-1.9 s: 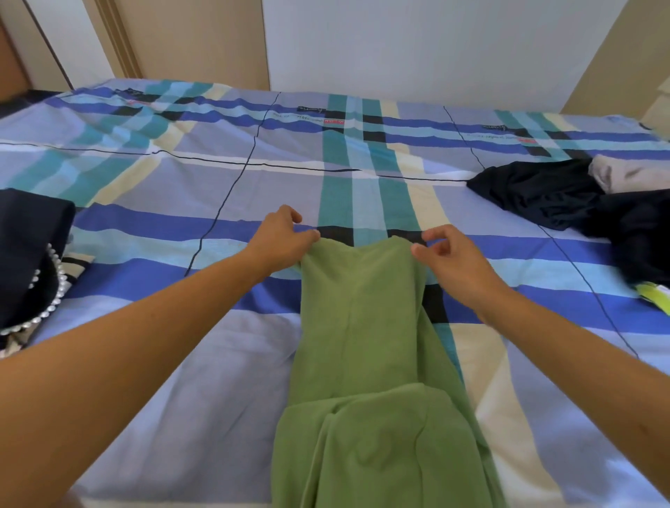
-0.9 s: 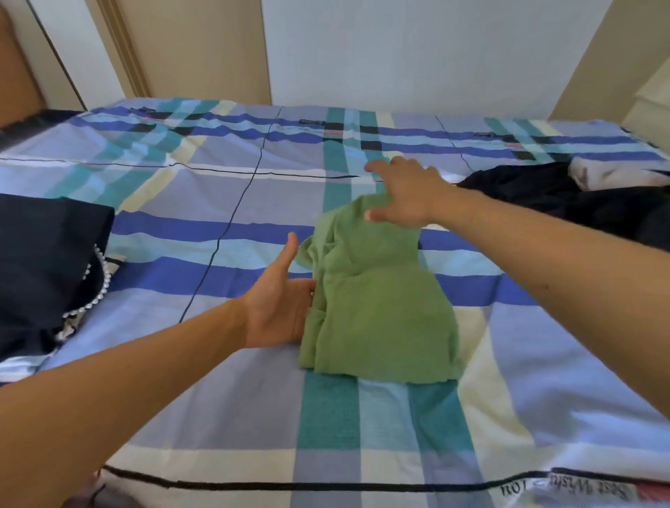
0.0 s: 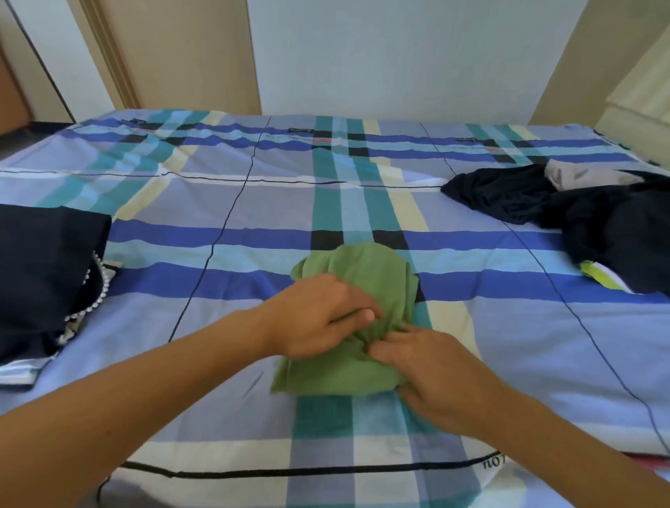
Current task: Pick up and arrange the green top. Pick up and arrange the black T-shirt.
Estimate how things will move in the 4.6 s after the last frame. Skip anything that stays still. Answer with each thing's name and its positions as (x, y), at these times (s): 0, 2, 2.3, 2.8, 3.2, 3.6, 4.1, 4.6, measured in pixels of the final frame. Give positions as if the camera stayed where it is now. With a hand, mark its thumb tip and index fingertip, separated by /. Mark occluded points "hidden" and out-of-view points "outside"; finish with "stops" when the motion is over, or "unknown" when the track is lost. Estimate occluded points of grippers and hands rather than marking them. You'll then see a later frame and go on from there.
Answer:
green top: (358, 319) hidden (256, 273) (179, 331) (118, 310) (133, 298) (112, 296) (151, 315)

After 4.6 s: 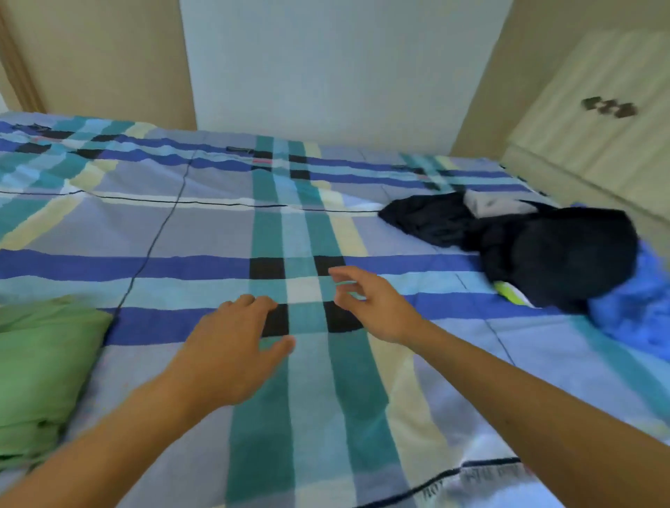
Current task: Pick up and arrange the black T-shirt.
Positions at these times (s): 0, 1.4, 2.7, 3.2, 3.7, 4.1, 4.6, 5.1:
black T-shirt with lime trim and red lettering: (565, 257) (608, 252) (583, 299) (505, 350) (486, 340) (475, 334) (479, 333) (496, 336)
left hand: (301, 330)/(278, 305) (450, 367)/(437, 331) (446, 249)/(341, 145) (383, 321)/(357, 252) (358, 343)/(328, 269) (364, 341)/(355, 316) (375, 271)/(392, 292) (427, 304)/(411, 296)
right hand: (336, 295)/(330, 272) (503, 301)/(520, 282) (548, 270)/(557, 207) (447, 308)/(450, 276) (448, 283)/(465, 304) (449, 334)/(460, 319) (452, 273)/(424, 281) (456, 249)/(439, 254)

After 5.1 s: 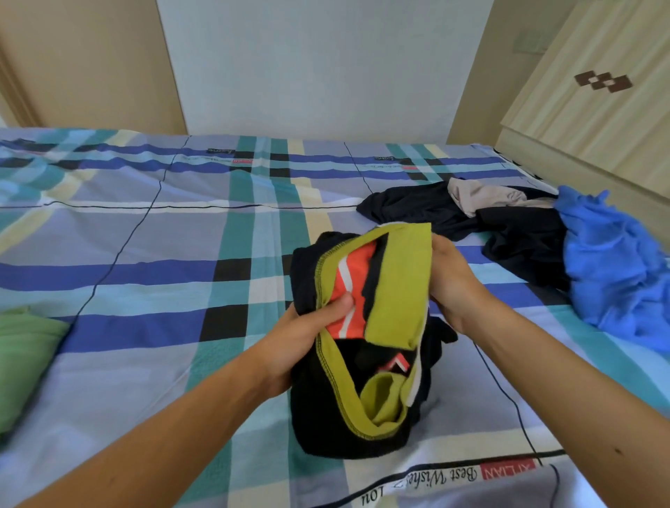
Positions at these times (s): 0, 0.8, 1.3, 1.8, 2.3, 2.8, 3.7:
black T-shirt with lime trim and red lettering: (363, 340) (304, 262) (345, 356) (303, 328) (316, 348) (311, 367) (321, 324)
left hand: (359, 303)/(356, 294) (284, 250)/(310, 246) (295, 353)/(318, 346) (239, 366)/(234, 338) (269, 279)/(256, 306) (290, 374)/(273, 321) (245, 309)/(243, 299)
right hand: (402, 243)/(385, 249) (371, 268)/(352, 268) (393, 274)/(423, 273) (399, 337)/(403, 335) (392, 316)/(384, 311) (348, 386)/(332, 322) (368, 345)/(358, 324)

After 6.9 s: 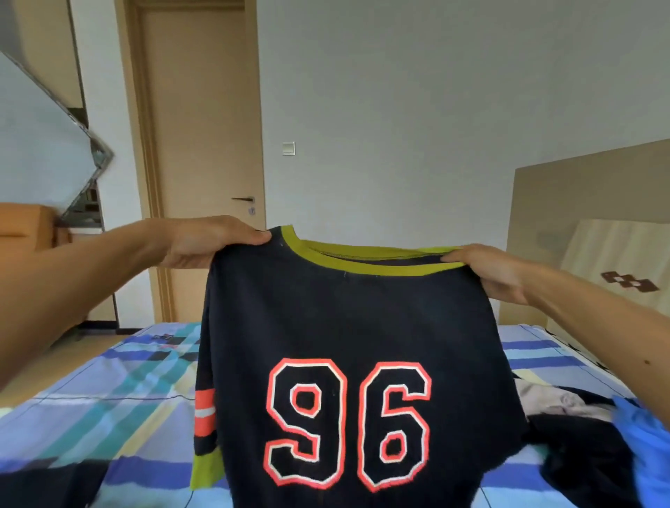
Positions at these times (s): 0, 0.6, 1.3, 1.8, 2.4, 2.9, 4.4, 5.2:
black T-shirt with lime trim and red lettering: (351, 382) (298, 435) (317, 424) (316, 432) (329, 468) (341, 470) (351, 338) (374, 324)
left hand: (277, 235)/(269, 256) (310, 235)/(319, 253) (284, 264)/(278, 286) (269, 251)/(271, 293) (293, 306)/(276, 362) (356, 303)/(368, 307) (237, 180)/(236, 195) (291, 220)/(330, 214)
right hand: (440, 261)/(429, 271) (355, 356)/(346, 313) (378, 317)/(372, 338) (391, 275)/(386, 292) (383, 268)/(382, 290) (391, 307)/(407, 320) (435, 220)/(429, 220) (453, 158)/(443, 170)

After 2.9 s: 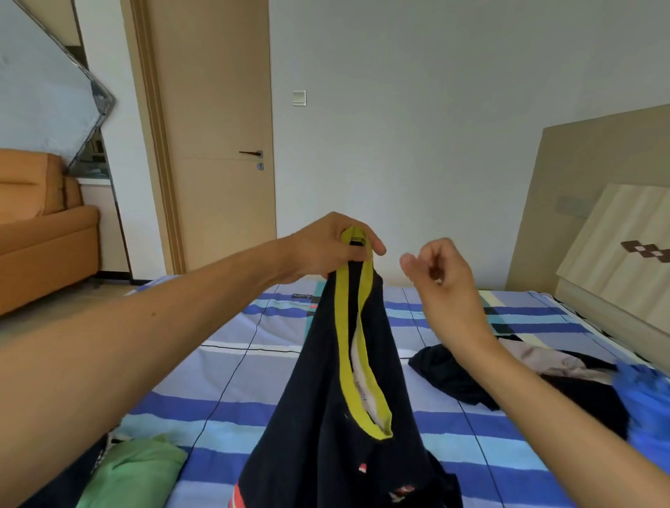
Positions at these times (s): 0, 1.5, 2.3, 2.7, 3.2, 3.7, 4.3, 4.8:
black T-shirt with lime trim and red lettering: (345, 408) (361, 286) (389, 268) (436, 284) (403, 294) (384, 304) (395, 315) (378, 336)
left hand: (368, 251)/(380, 255) (244, 113)/(243, 131) (302, 153)/(346, 148) (392, 193)/(384, 226) (366, 170)/(373, 205) (343, 161)/(325, 180) (317, 163)/(309, 191) (241, 229)/(244, 235)
right hand: (405, 255)/(421, 270) (458, 167)/(451, 167) (487, 91)/(474, 107) (421, 105)/(417, 111) (452, 120)/(437, 124) (483, 151)/(463, 158) (497, 216)/(471, 219) (498, 232)/(521, 233)

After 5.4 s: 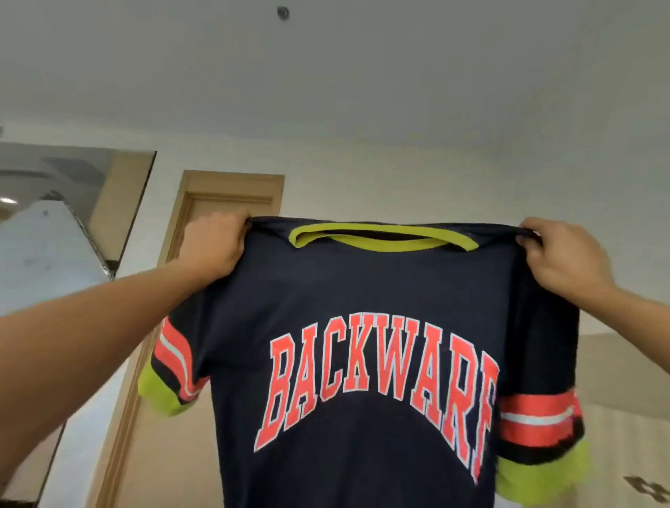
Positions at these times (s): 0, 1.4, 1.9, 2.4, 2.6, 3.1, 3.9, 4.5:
black T-shirt with lime trim and red lettering: (372, 372) outside outside outside outside outside outside outside
left hand: (246, 221)/(242, 225) outside outside outside outside outside outside outside
right hand: (524, 237)/(520, 243) outside outside outside outside outside outside outside

